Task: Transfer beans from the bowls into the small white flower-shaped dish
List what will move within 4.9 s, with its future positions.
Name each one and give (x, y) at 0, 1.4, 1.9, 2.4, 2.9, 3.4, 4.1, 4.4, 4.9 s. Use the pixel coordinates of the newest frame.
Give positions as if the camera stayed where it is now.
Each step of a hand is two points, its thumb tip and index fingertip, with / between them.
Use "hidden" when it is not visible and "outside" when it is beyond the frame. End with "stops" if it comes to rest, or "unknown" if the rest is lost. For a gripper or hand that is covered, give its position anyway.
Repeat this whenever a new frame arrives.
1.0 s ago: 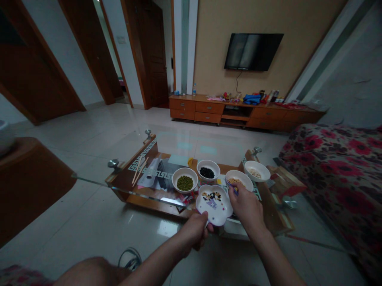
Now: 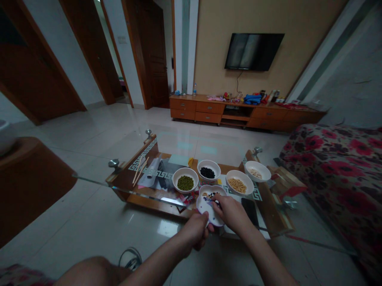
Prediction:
purple tweezers: (213, 200) (221, 178) (224, 194) (218, 200) (218, 199) (219, 195) (248, 182) (249, 182) (226, 191)
right hand: (214, 203)/(212, 201) (222, 181)/(220, 180) (224, 195)/(223, 194) (219, 201)/(217, 200) (218, 201)/(217, 201) (220, 196)/(217, 194) (247, 185)/(249, 183) (248, 184)/(249, 183) (226, 194)/(224, 192)

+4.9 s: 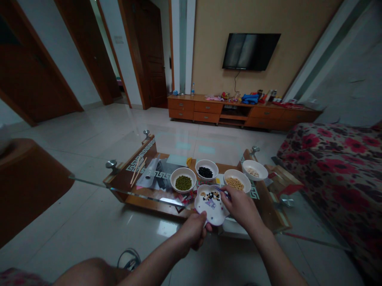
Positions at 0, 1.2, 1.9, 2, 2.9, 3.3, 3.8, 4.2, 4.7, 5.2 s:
purple tweezers: (224, 191) (214, 200) (214, 196) (216, 191) (220, 194) (216, 199) (215, 200) (215, 199) (232, 184) (241, 183)
right hand: (223, 193)/(221, 191) (214, 203)/(212, 200) (214, 196)/(210, 193) (215, 192)/(211, 188) (219, 196)/(218, 195) (216, 200)/(214, 200) (214, 200)/(212, 199) (214, 200)/(212, 199) (231, 186)/(230, 183) (240, 184)/(242, 183)

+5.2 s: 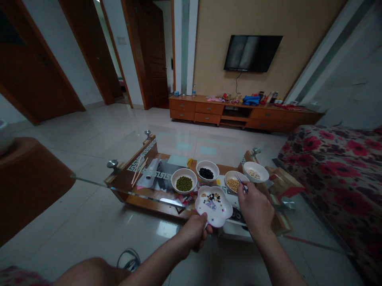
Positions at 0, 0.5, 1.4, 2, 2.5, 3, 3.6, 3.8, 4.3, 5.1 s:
purple tweezers: (242, 184) (219, 199) (219, 200) (220, 190) (221, 180) (226, 193) (224, 199) (224, 199) (223, 197) (233, 189)
right hand: (241, 186)/(243, 185) (219, 200)/(217, 199) (220, 201)/(219, 202) (220, 191)/(216, 189) (221, 181)/(220, 179) (225, 194)/(225, 195) (223, 200)/(223, 200) (223, 200)/(222, 200) (222, 198)/(222, 198) (232, 191)/(233, 190)

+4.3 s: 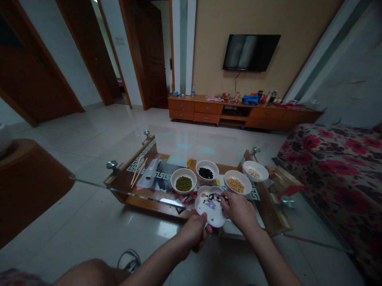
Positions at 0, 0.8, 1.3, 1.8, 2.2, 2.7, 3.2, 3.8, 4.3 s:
purple tweezers: (223, 196) (232, 189) (218, 199) (216, 199) (216, 200) (216, 199) (218, 184) (224, 187) (217, 199)
right hand: (222, 197)/(222, 198) (232, 191)/(233, 190) (218, 200)/(217, 199) (217, 201)/(215, 201) (217, 201)/(215, 200) (216, 200)/(215, 201) (217, 184)/(215, 181) (223, 189)/(222, 187) (217, 200)/(217, 200)

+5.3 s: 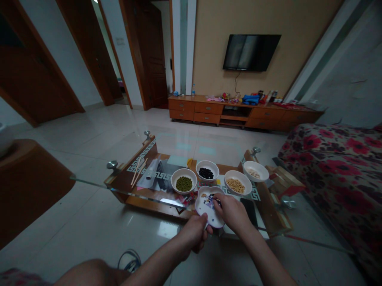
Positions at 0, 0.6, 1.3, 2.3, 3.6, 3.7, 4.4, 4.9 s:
purple tweezers: (215, 200) (236, 186) (220, 198) (219, 200) (231, 183) (231, 183) (229, 184) (221, 194)
right hand: (215, 200)/(214, 200) (235, 189)/(236, 188) (220, 199)/(219, 198) (219, 201)/(218, 201) (231, 184)/(230, 181) (231, 185)/(230, 182) (229, 186)/(228, 182) (221, 195)/(221, 194)

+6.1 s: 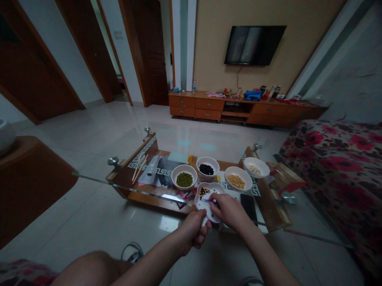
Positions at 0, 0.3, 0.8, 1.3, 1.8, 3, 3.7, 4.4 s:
purple tweezers: (209, 200) (209, 200) (209, 199) (218, 180) (225, 176) (221, 193) (221, 193) (217, 174)
right hand: (212, 203)/(211, 202) (212, 203)/(210, 202) (212, 202)/(210, 201) (218, 183)/(215, 180) (224, 178)/(224, 176) (223, 195)/(224, 196) (223, 195)/(223, 196) (218, 176)/(216, 174)

